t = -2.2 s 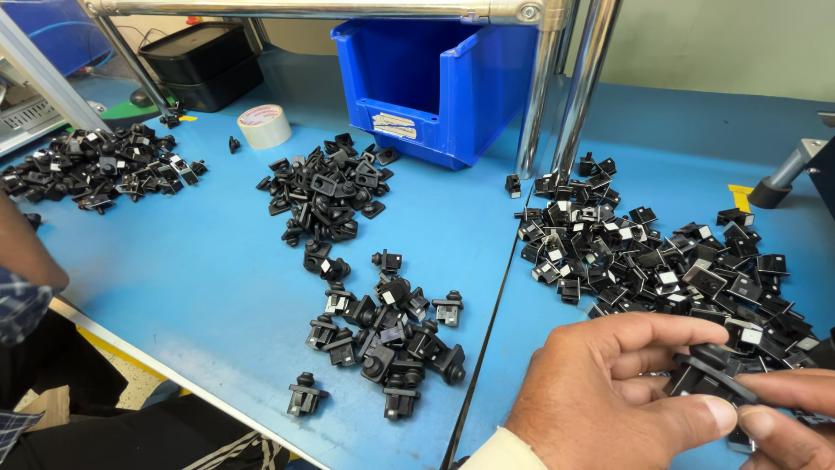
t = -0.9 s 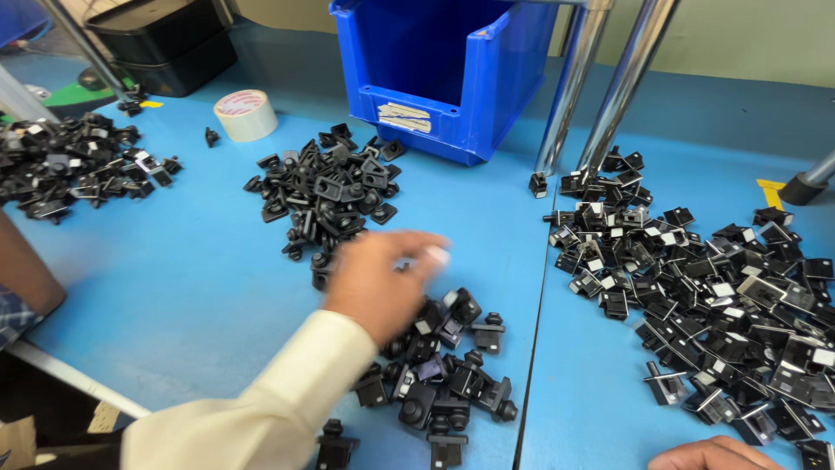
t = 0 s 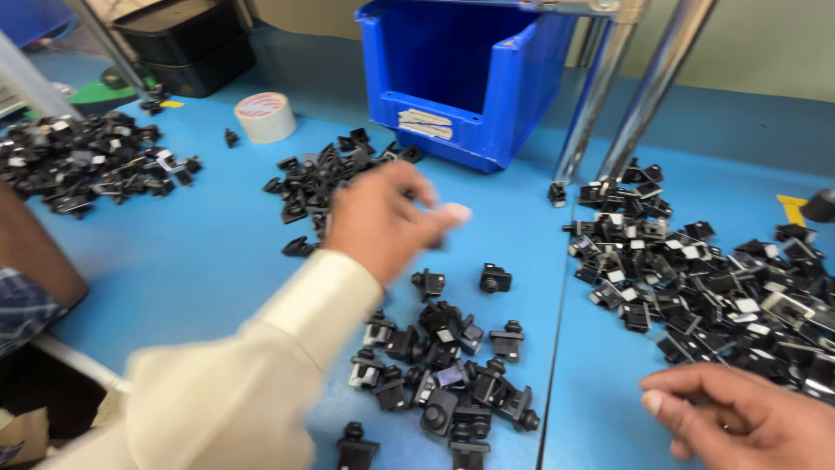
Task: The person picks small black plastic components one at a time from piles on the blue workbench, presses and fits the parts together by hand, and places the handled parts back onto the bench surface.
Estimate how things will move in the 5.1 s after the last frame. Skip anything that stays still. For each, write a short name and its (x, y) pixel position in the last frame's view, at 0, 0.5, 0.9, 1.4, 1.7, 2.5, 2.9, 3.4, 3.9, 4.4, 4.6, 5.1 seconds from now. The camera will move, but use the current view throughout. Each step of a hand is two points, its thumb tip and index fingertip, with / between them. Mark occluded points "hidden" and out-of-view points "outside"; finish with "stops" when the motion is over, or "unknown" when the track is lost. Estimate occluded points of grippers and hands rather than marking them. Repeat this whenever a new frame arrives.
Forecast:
black rectangular cap: (434, 235) (528, 317) (612, 389) (610, 410) (604, 410) (630, 430) (628, 432) (622, 430) (623, 431) (626, 432) hidden hidden
black bracket with white pad: (635, 316) (635, 316) (603, 332) (629, 358) (671, 385) (685, 411) (656, 424) (643, 428) (642, 427) (644, 423) (646, 435) (642, 436)
left hand: (458, 218)/(428, 211) (596, 318)/(577, 333) (633, 404)/(605, 387) (611, 430)/(609, 408) (609, 428)/(591, 408) (625, 419)/(597, 417) (623, 430)/(597, 429) (607, 433)/(600, 438) (622, 432)/(606, 439) (603, 434)/(592, 434) (596, 423)/(589, 424) (625, 445)/(598, 427)
right hand: (649, 395)/(647, 375) (704, 306)/(680, 285) (605, 333)/(595, 306) (600, 356)/(583, 301) (648, 390)/(649, 357) (672, 418)/(685, 393) (642, 417)/(652, 396) (633, 426)/(639, 400) (636, 437)/(631, 403) (634, 424)/(635, 400) (628, 427)/(636, 400) (630, 448)/(629, 415)

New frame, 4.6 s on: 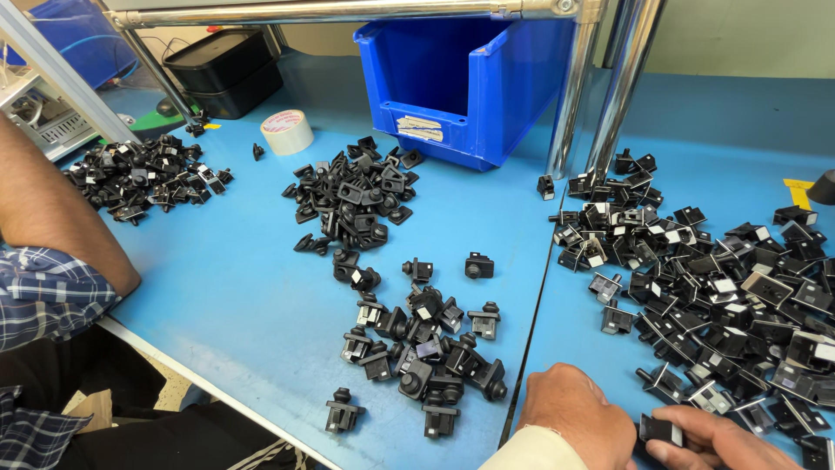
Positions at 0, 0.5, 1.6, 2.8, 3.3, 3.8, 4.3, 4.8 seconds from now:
black rectangular cap: hidden hidden (629, 415) (643, 392) (637, 391) (647, 393) (649, 402) (657, 384)
black bracket with white pad: (660, 431) (655, 432) (643, 409) (660, 393) (646, 393) (660, 406) (656, 407) (660, 375)
left hand: (606, 417)/(601, 419) (635, 440)/(609, 422) (622, 431)/(607, 436) (656, 413)/(642, 380) (663, 405)/(647, 383) (653, 399)/(654, 377) (639, 382)/(639, 384) (650, 376)/(651, 380)
right hand: (655, 430)/(664, 403) (656, 452)/(656, 419) (644, 408)/(642, 393) (673, 413)/(675, 387) (677, 423)/(667, 382) (677, 397)/(665, 407) (696, 387)/(670, 406) (680, 389)/(661, 397)

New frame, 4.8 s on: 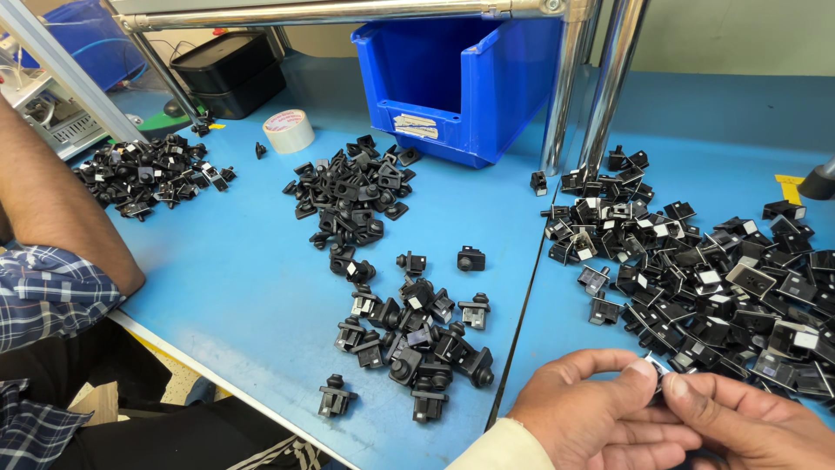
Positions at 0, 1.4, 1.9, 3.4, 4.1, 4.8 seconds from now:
black rectangular cap: (654, 381) (627, 406) (647, 422) (667, 418) (671, 401) (662, 392)
black bracket with white pad: (658, 372) (634, 409) (649, 426) (669, 421) (674, 402) (669, 389)
left hand: (644, 371)/(646, 376) (642, 408)/(627, 402) (638, 391)/(640, 410) (693, 441)/(665, 405) (662, 371)/(673, 385) (638, 372)/(667, 379)
right hand: (679, 387)/(660, 395) (683, 408)/(663, 422) (667, 415)/(664, 431) (713, 434)/(696, 436) (689, 411)/(686, 428) (665, 412)/(655, 434)

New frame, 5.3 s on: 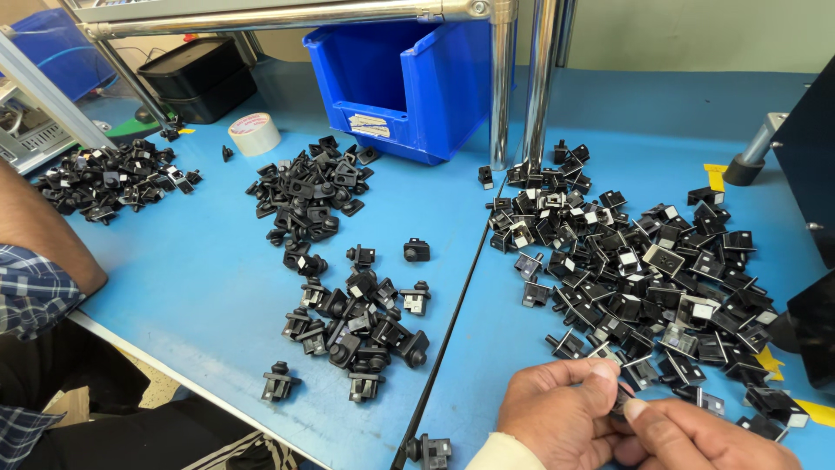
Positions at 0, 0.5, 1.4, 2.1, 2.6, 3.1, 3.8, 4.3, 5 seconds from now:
black rectangular cap: (620, 399) (620, 404) (631, 389) (654, 393) (662, 384) (670, 370) (672, 386) (666, 403) (701, 384)
black bracket with white pad: (622, 402) (625, 408) (636, 393) (661, 397) (666, 388) (674, 375) (674, 391) (668, 405) (707, 386)
left hand: (604, 369)/(616, 369) (600, 374)/(607, 378) (616, 364)/(617, 358) (637, 370)/(640, 368) (675, 404)/(651, 377) (705, 407)/(677, 364) (712, 431)/(675, 372) (741, 451)/(685, 416) (745, 421)/(682, 398)
right hand: (646, 411)/(645, 401) (654, 414)/(667, 418) (673, 417)/(664, 412) (679, 417)/(687, 406) (707, 410)/(719, 393) (724, 394)/(718, 375) (724, 398)/(723, 388) (717, 409)/(720, 406) (743, 392)/(754, 403)

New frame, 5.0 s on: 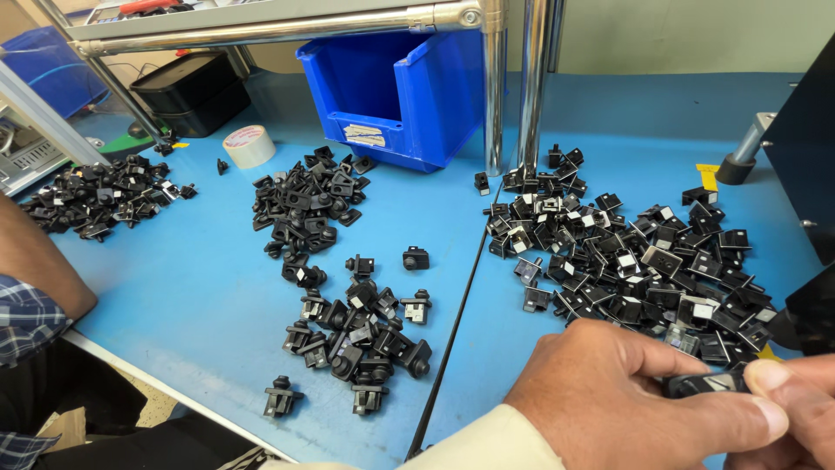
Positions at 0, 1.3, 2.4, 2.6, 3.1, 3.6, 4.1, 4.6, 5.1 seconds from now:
black rectangular cap: (705, 384) (733, 433) (664, 405) (676, 392) (692, 401) (664, 402) (716, 384) (684, 366) (422, 300)
black bracket with white pad: (711, 385) (737, 435) (676, 409) (693, 399) (705, 407) (674, 407) (717, 392) (683, 372) (423, 304)
left hand: (753, 421)/(688, 399) (763, 453)/(706, 440) (728, 460)/(652, 432) (739, 440)/(674, 423) (756, 456)/(662, 415) (730, 454)/(648, 399) (757, 435)/(701, 372) (715, 386)/(662, 359) (458, 321)/(445, 289)
right hand: (746, 390)/(757, 401) (749, 420)/(757, 413) (834, 392)/(785, 398) (803, 382)/(769, 384) (774, 381)/(749, 371) (770, 384)/(756, 387) (777, 399)/(752, 378) (759, 385)/(744, 364) (629, 437)/(620, 423)

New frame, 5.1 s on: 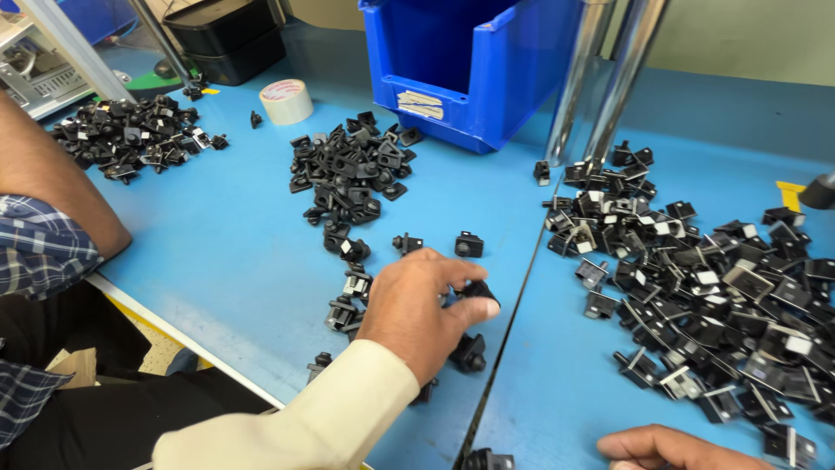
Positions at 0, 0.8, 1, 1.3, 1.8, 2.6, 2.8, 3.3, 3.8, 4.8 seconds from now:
black rectangular cap: (476, 291) (475, 315) stops
black bracket with white pad: (479, 296) (468, 321) stops
black rectangular cap: hidden hidden hidden (390, 145) (451, 163) (632, 431) (623, 416) (615, 415) stops
black bracket with white pad: (600, 305) (593, 306) (592, 297) (573, 346) (623, 379) (699, 414) (654, 416) (645, 420) stops
left hand: (490, 313)/(478, 277) (437, 209)/(434, 199) (379, 196)/(378, 183) (393, 162)/(390, 147) (453, 176)/(454, 159) (626, 425)/(606, 401) (625, 424)/(604, 401) (612, 427)/(591, 430) (609, 424)/(598, 427) (651, 468)/(583, 451)
right hand: (634, 445)/(624, 429) (595, 344)/(599, 300) (612, 335)/(613, 304) (594, 391)/(594, 349) (632, 419)/(647, 389) (701, 437)/(720, 412) (657, 435)/(666, 403) (641, 429)/(653, 401) (647, 432)/(653, 396) (654, 437)/(650, 406)

